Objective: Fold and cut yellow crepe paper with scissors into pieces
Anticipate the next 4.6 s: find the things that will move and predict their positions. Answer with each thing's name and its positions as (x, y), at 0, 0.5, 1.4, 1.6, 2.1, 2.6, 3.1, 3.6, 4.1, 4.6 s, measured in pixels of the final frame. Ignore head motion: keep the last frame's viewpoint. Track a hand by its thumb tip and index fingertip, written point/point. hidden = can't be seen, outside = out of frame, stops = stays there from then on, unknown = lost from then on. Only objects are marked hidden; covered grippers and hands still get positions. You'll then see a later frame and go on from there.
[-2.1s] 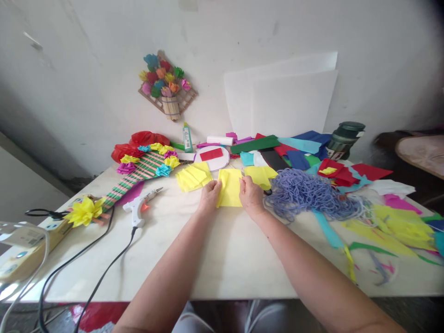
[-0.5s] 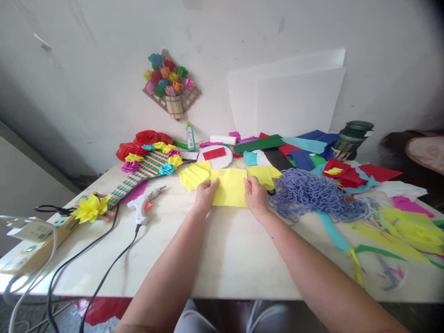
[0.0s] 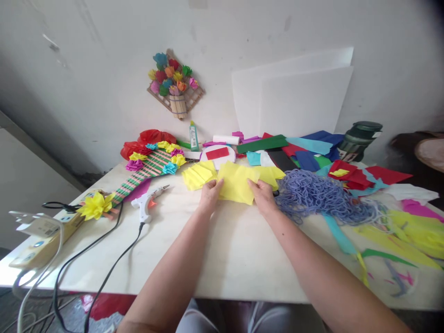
long yellow crepe paper strip: (268, 176) (268, 176) (268, 176) (268, 176) (268, 176) (268, 176) (264, 177) (261, 177) (249, 172) (232, 183)
yellow crepe paper square: (239, 183) (238, 183) (236, 182) (235, 183) (236, 186) (233, 187) (233, 196) stops
yellow crepe paper square: (230, 180) (223, 178) (200, 173) stops
left hand: (225, 180)/(226, 186) (217, 176)/(214, 185) (196, 174)/(180, 169) (215, 174)/(208, 169) (225, 182)/(218, 189) (221, 184)/(217, 187) (241, 197)/(239, 185) (246, 206)/(246, 192) (239, 183)/(241, 180) (225, 178)/(226, 176)
right hand: (248, 180)/(247, 184) (248, 179)/(248, 187) (247, 181)/(247, 189) (245, 182)/(246, 189) (245, 182)/(251, 190) (260, 175)/(257, 176) (274, 176)/(277, 172) (270, 178)/(271, 181) (257, 175)/(257, 179) (246, 181)/(244, 180)

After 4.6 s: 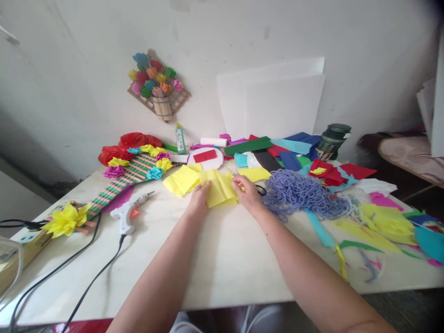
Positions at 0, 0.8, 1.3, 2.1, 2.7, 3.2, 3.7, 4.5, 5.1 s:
left hand: (212, 182)/(214, 180) (207, 181)/(209, 181) (209, 183)/(208, 183) (205, 187)/(201, 177) (208, 188)/(208, 182) (207, 188)/(208, 176) (208, 192)/(208, 178) (207, 196)/(209, 188) (207, 188)/(194, 184)
right hand: (234, 183)/(232, 183) (249, 181)/(248, 182) (251, 178)/(247, 174) (245, 182)/(242, 173) (247, 183)/(244, 178) (220, 210)/(219, 202) (245, 178)/(242, 181) (225, 194)/(216, 194) (222, 200)/(214, 200)

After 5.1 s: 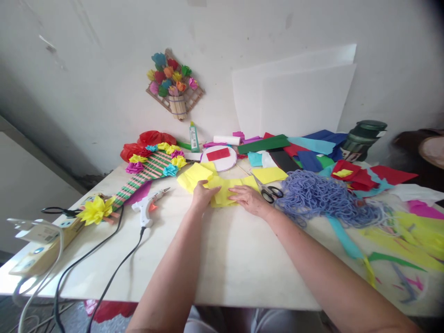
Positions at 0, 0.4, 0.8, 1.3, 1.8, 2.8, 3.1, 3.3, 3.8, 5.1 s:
long yellow crepe paper strip: (229, 190) (228, 191) (228, 191) (229, 191) (231, 193) (230, 193) (231, 193) (231, 193) (236, 193) (239, 190)
left hand: (220, 187)/(208, 182) (217, 191)/(208, 183) (217, 191)/(209, 183) (216, 191)/(209, 183) (215, 193)/(208, 185) (217, 193)/(209, 184) (216, 193)/(209, 184) (216, 192)/(209, 185) (215, 193)/(207, 186) (240, 199)/(229, 187)
right hand: (235, 199)/(228, 199) (235, 202)/(227, 201) (234, 204)/(228, 201) (233, 202)/(228, 199) (236, 200)/(233, 191) (234, 202)/(234, 192) (234, 203)/(234, 192) (234, 204)/(234, 189) (260, 187)/(256, 180) (220, 209)/(214, 193)

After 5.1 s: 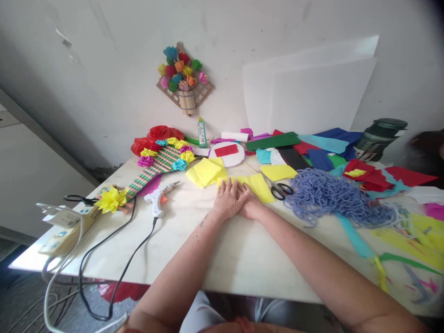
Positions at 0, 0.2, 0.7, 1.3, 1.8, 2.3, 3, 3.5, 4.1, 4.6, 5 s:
left hand: (249, 195)/(238, 183) (246, 193)/(235, 181) (248, 201)/(235, 186) (207, 172)/(209, 164) (250, 198)/(243, 183) (251, 205)/(241, 183) (251, 204)/(239, 184) (248, 203)/(238, 186) unknown
right hand: (227, 204)/(222, 188) (227, 205)/(223, 187) (239, 194)/(238, 184) (236, 197)/(232, 188) (234, 200)/(231, 186) (235, 197)/(234, 184) (237, 197)/(237, 183) (239, 196)/(239, 183) (255, 188)/(252, 179) (254, 187)/(251, 178) (249, 185)/(245, 174)

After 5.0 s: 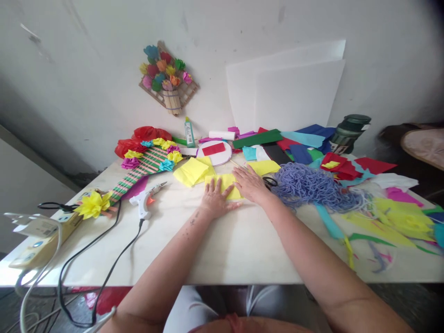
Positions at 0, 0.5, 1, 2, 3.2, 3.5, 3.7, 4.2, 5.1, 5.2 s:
long yellow crepe paper strip: (232, 186) (239, 183) (240, 182) (231, 183) (232, 184) (233, 183) (233, 183) (244, 180) stops
left hand: (239, 205)/(232, 185) (240, 207)/(229, 184) (229, 194)/(224, 180) (211, 189)/(203, 192) (221, 191)/(208, 185) (219, 188)/(209, 187) (218, 191)/(210, 183) (224, 191)/(224, 181) (224, 191)/(224, 190) (225, 192)/(224, 190)
right hand: (234, 181)/(231, 171) (228, 186)/(227, 177) (228, 190)/(227, 180) stops

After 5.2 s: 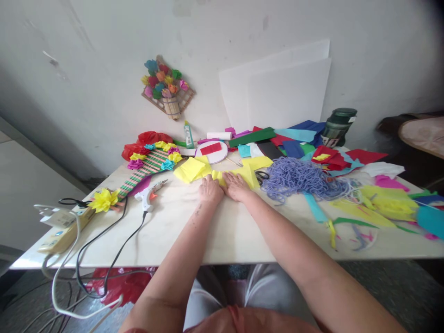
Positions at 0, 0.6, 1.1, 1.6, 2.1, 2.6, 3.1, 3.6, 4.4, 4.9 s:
left hand: (220, 186)/(219, 185) (222, 190)/(215, 189) (215, 184)/(208, 185) (215, 184)/(209, 185) (215, 180)/(209, 182) (215, 180)/(208, 181) (217, 182)/(215, 178) (222, 180)/(220, 179) (231, 180)/(222, 187) (228, 189)/(223, 193)

